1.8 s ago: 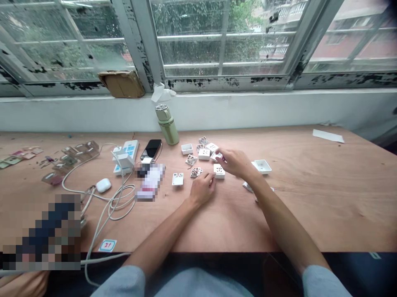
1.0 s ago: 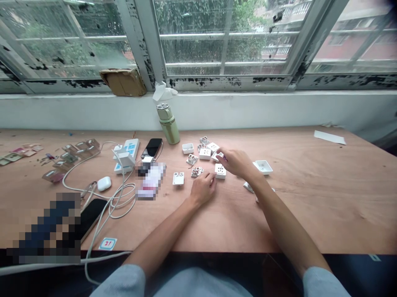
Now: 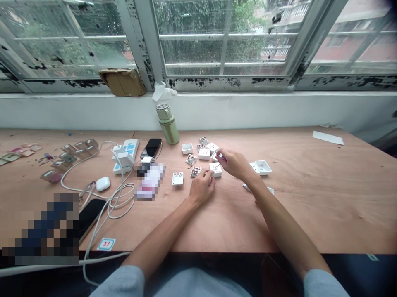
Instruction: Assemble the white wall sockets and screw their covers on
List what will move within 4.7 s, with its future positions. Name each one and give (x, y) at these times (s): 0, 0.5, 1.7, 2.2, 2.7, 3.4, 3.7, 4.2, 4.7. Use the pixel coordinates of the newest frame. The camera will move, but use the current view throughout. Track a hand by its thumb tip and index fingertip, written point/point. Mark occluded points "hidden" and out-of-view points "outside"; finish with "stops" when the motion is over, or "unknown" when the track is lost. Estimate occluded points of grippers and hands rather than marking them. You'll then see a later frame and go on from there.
small purple-handled screwdriver: (221, 157) (224, 155) hidden (226, 168) stops
left hand: (213, 178)/(216, 173) (213, 178)/(216, 173) (212, 175)/(213, 172) (212, 181)/(210, 185) (213, 181)/(211, 184) (213, 181)/(213, 180) (213, 181)/(214, 177) (213, 180)/(212, 182) (212, 180)/(212, 183)
right hand: (219, 156)/(217, 157) (221, 155)/(220, 155) (226, 169)/(220, 168) (220, 180)/(220, 180) (219, 179)/(219, 179) (219, 178)/(219, 178) (219, 178)/(219, 179) (221, 159)/(220, 161) (216, 158)/(213, 157)

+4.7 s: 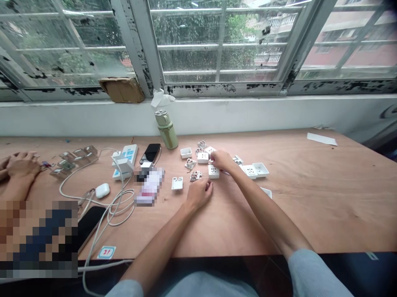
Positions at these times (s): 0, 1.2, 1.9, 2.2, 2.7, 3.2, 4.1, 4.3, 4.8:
socket base with metal terminals: (213, 160) (216, 182) stops
white square socket cover: (202, 158) (202, 158) (202, 158) (202, 158) (202, 158) (202, 157) (211, 160) (216, 172) (215, 175)
right hand: (215, 162)/(212, 161) (221, 181)/(219, 174) (216, 183)/(218, 182) (217, 183)/(218, 181) (212, 165)/(212, 165) (206, 158)/(203, 154) (210, 164)/(213, 159) (214, 178)/(217, 174) (213, 180)/(217, 175)

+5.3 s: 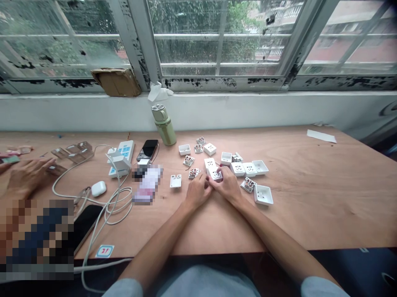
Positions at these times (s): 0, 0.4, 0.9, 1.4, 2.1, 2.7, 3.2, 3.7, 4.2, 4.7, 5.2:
left hand: (209, 184)/(210, 182) (208, 182)/(209, 180) (210, 180)/(209, 179) (210, 180)/(209, 177) (210, 176)/(210, 174) (209, 175)/(210, 176) (209, 175)/(209, 180) (209, 176)/(211, 176) (208, 177)/(211, 178) (209, 177)/(211, 178) (207, 177)/(205, 186)
right hand: (211, 176)/(216, 173) (211, 176)/(215, 172) (212, 176)/(214, 173) (214, 176)/(214, 173) (218, 181)/(215, 171) (218, 180)/(216, 172) (218, 181)/(216, 174) (214, 179)/(216, 171) (217, 182)/(215, 177) (217, 181)/(216, 177) (219, 179)/(219, 181)

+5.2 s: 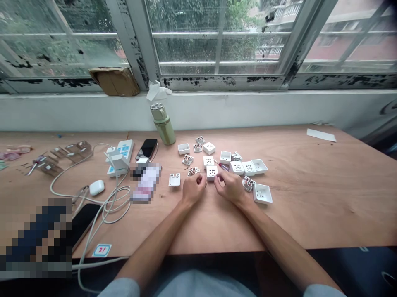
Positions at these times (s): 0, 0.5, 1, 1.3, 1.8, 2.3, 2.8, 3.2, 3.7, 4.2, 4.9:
left hand: (205, 176)/(204, 185) (205, 176)/(205, 182) (202, 173)/(202, 182) (202, 173)/(203, 180) (198, 170)/(203, 178) (198, 170)/(202, 178) (198, 170)/(203, 177) (198, 170)/(203, 178) (201, 172)/(203, 176) (201, 172)/(203, 177) (204, 175)/(204, 177)
right hand: (217, 178)/(217, 180) (212, 185)/(213, 188) (209, 187)/(201, 182) (208, 186)/(200, 181) (207, 186)/(199, 184) (207, 186)/(197, 180) (214, 170)/(208, 162) (214, 171)/(208, 165) (213, 171)/(208, 168) (213, 173)/(209, 170) (213, 175)/(209, 171)

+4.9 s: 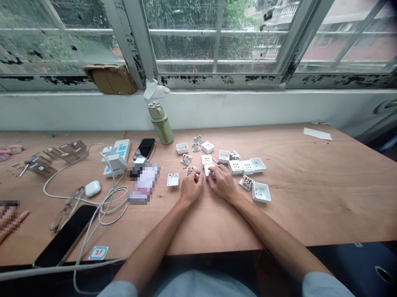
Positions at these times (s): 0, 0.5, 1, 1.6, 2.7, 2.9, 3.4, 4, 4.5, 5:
small purple-handled screwdriver: hidden hidden (228, 164) (228, 165) (219, 162) (216, 159) (209, 157) stops
right hand: (212, 174)/(208, 171) (220, 168)/(217, 166) (225, 165)/(227, 155) (226, 166)/(228, 154) (220, 164)/(218, 149) (217, 162)/(211, 149) (209, 157)/(201, 152) (214, 159)/(205, 156) stops

